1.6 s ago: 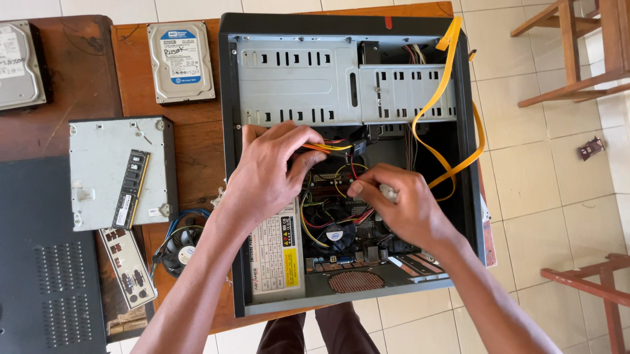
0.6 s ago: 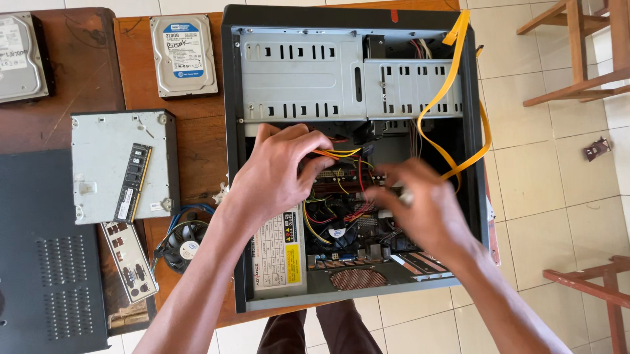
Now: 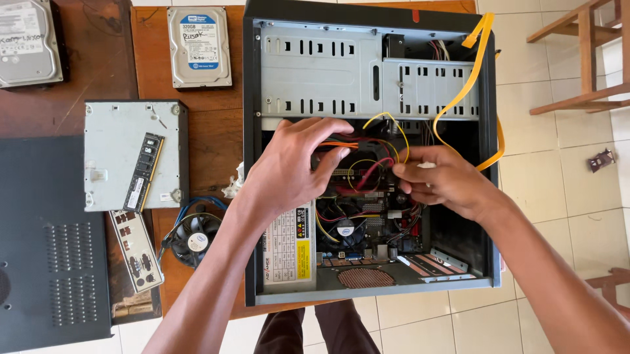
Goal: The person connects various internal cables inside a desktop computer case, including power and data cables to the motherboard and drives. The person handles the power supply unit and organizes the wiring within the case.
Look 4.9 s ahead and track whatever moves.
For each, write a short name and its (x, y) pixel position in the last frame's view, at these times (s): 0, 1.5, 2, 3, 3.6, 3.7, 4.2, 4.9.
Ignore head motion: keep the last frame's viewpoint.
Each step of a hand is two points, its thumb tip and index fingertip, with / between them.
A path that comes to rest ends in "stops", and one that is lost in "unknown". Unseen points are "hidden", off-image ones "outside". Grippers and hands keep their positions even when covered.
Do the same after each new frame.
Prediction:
bundle of multicolored power supply cables: (337, 144) (322, 145) (325, 146) (322, 158) (313, 151) stops
red and yellow drive power lead with black connector: (390, 161) (391, 172) (401, 177) (387, 185) (359, 166) (359, 166) (355, 169) (354, 169)
small white wad of tissue: (426, 166) (429, 193) (438, 180) (417, 190) (375, 168) stops
left hand: (344, 152)/(359, 129) (347, 191)/(335, 197) (353, 194)/(344, 202) (344, 242)/(349, 238) (323, 210)/(331, 199) (322, 216)/(331, 200) (331, 207)/(336, 197) (337, 203)/(337, 198)
right hand: (396, 173)/(392, 175) (403, 177)/(383, 170) (409, 183)/(394, 179) (399, 195)/(392, 189) (363, 173)/(360, 169) stops

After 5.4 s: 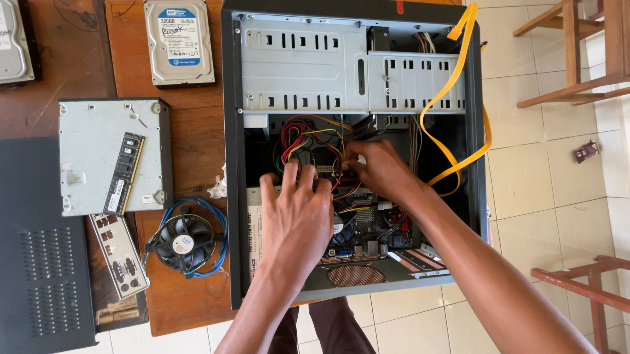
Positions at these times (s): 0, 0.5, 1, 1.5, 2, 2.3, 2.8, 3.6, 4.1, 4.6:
red and yellow drive power lead with black connector: (342, 164) (344, 162) (342, 161) (341, 162) (358, 151) (351, 156) (346, 187) (365, 175) (345, 157) (344, 155)
small white wad of tissue: (361, 159) (363, 163) (359, 164) (358, 165) (402, 152) (415, 173) (385, 208) (399, 187) (368, 162) (366, 163)
left hand: (324, 199)/(323, 195) (325, 198)/(324, 196) (325, 197)/(323, 198) (327, 195)/(325, 196) (333, 194)/(328, 196) (336, 193)/(331, 196) (338, 181)/(331, 184) (336, 181)/(328, 190) (325, 181)/(325, 190) (324, 180)/(323, 188)
right hand: (345, 167)/(345, 167) (351, 168)/(349, 167) (348, 167)/(344, 166) (350, 168)/(346, 165) (373, 157)/(359, 153) (390, 169)/(378, 160) (356, 212)/(347, 200) (369, 183)/(361, 177) (344, 166)/(346, 164) (345, 165)/(345, 164)

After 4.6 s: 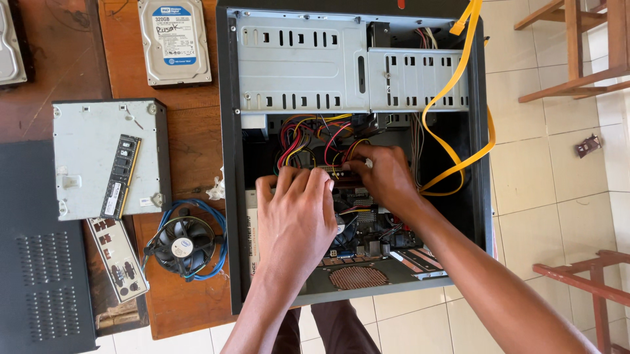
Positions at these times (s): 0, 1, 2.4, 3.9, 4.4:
red and yellow drive power lead with black connector: (345, 155) (346, 155) (346, 154) (350, 172) (348, 173)
small white wad of tissue: (368, 163) (370, 161) (367, 163) (379, 182) (379, 186)
left hand: (326, 182)/(325, 190) (328, 182)/(326, 190) (326, 181)/(326, 189) (342, 188)/(342, 174) (335, 185)/(347, 172)

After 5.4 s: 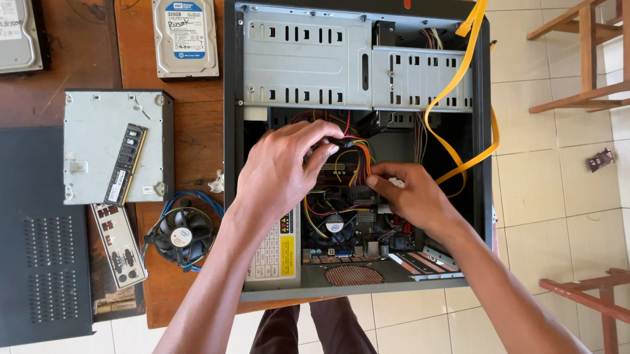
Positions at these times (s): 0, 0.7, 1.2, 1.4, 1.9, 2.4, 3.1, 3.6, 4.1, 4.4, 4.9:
bundle of multicolored power supply cables: (346, 150) (337, 157) (334, 163) (331, 165) (333, 162) (337, 160) (322, 132) (324, 148) (322, 143) (347, 165) (333, 146)
yellow and black CPU power cable: (312, 222) (312, 222) (313, 226) (312, 225) (346, 208) (343, 208) (366, 147) (359, 132) (373, 186) (332, 234) (340, 239)
small white wad of tissue: (396, 182) (387, 202) (348, 232) (341, 235) (386, 240) (378, 246) (430, 171) (416, 151) (442, 210) (391, 284) (390, 289)
left hand: (329, 146)/(342, 137) (332, 149)/(341, 140) (329, 156)/(345, 147) (329, 158)/(345, 147) (326, 152)/(335, 142) (325, 153)/(334, 142) (309, 162)/(317, 154) (371, 220)/(370, 194) (290, 162)/(317, 158) (316, 152)/(345, 121) (336, 181)/(342, 181)
right hand: (373, 178)/(360, 176) (357, 200)/(344, 191) (324, 237)/(318, 231) (325, 242)/(318, 236) (353, 223)/(345, 222) (346, 222)/(344, 228) (388, 170)/(360, 178) (377, 167)/(372, 158) (400, 219)/(389, 220) (356, 275)/(350, 272) (357, 276)/(359, 274)

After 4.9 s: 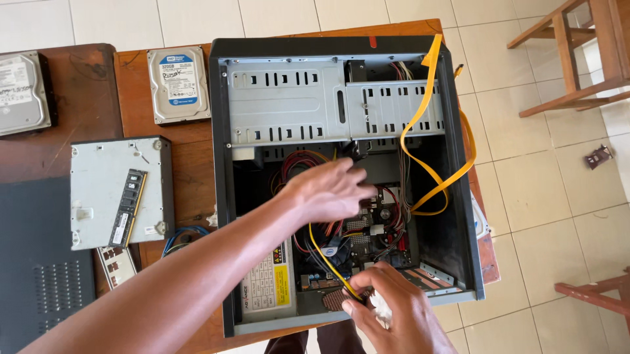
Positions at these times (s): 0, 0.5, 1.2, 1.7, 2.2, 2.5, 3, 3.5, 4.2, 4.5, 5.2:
bundle of multicolored power supply cables: (320, 172) (348, 168) (347, 161) stops
yellow and black CPU power cable: (328, 263) (340, 227) (327, 195) (325, 192) (324, 200) (325, 197) (332, 186) (334, 207) (337, 210) stops
small white wad of tissue: (380, 308) (382, 261) hidden hidden hidden hidden hidden hidden hidden hidden hidden
left hand: (325, 205)/(332, 204) (336, 156)/(342, 155) (333, 157)/(347, 149) (336, 156)/(343, 152) (336, 159)/(341, 152) (336, 156)/(340, 152) (335, 155)/(338, 154) (334, 157)/(340, 153) (335, 158)/(342, 150) (334, 156)/(339, 151) (335, 156)/(335, 151)
right hand: (347, 297)/(350, 295) (368, 257)/(366, 252) (343, 193)/(332, 190) (336, 188)/(326, 187) (338, 192)/(327, 187) (338, 192)/(326, 185) (342, 189)/(331, 180) (334, 190)/(330, 181) (334, 192)/(335, 180) (340, 199)/(337, 192) (342, 200)/(338, 199)

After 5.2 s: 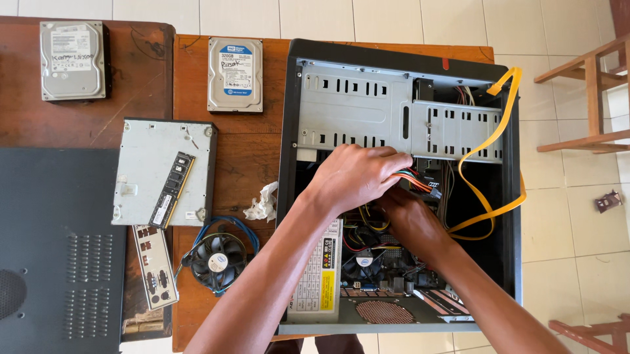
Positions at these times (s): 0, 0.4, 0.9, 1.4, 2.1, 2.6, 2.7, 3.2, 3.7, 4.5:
yellow and black CPU power cable: (374, 226) (374, 226) (369, 218) (375, 224) (368, 223) (367, 224) (368, 223) (375, 221) (371, 215) (368, 214)
right hand: (383, 214)/(380, 212) (381, 212)/(379, 211) (389, 214)/(388, 214) (381, 210)/(372, 198) (387, 218)/(382, 206) (381, 208)/(368, 200) (379, 209)/(371, 201) (381, 207)/(377, 202) (378, 207)/(376, 204) (384, 212)/(372, 200)

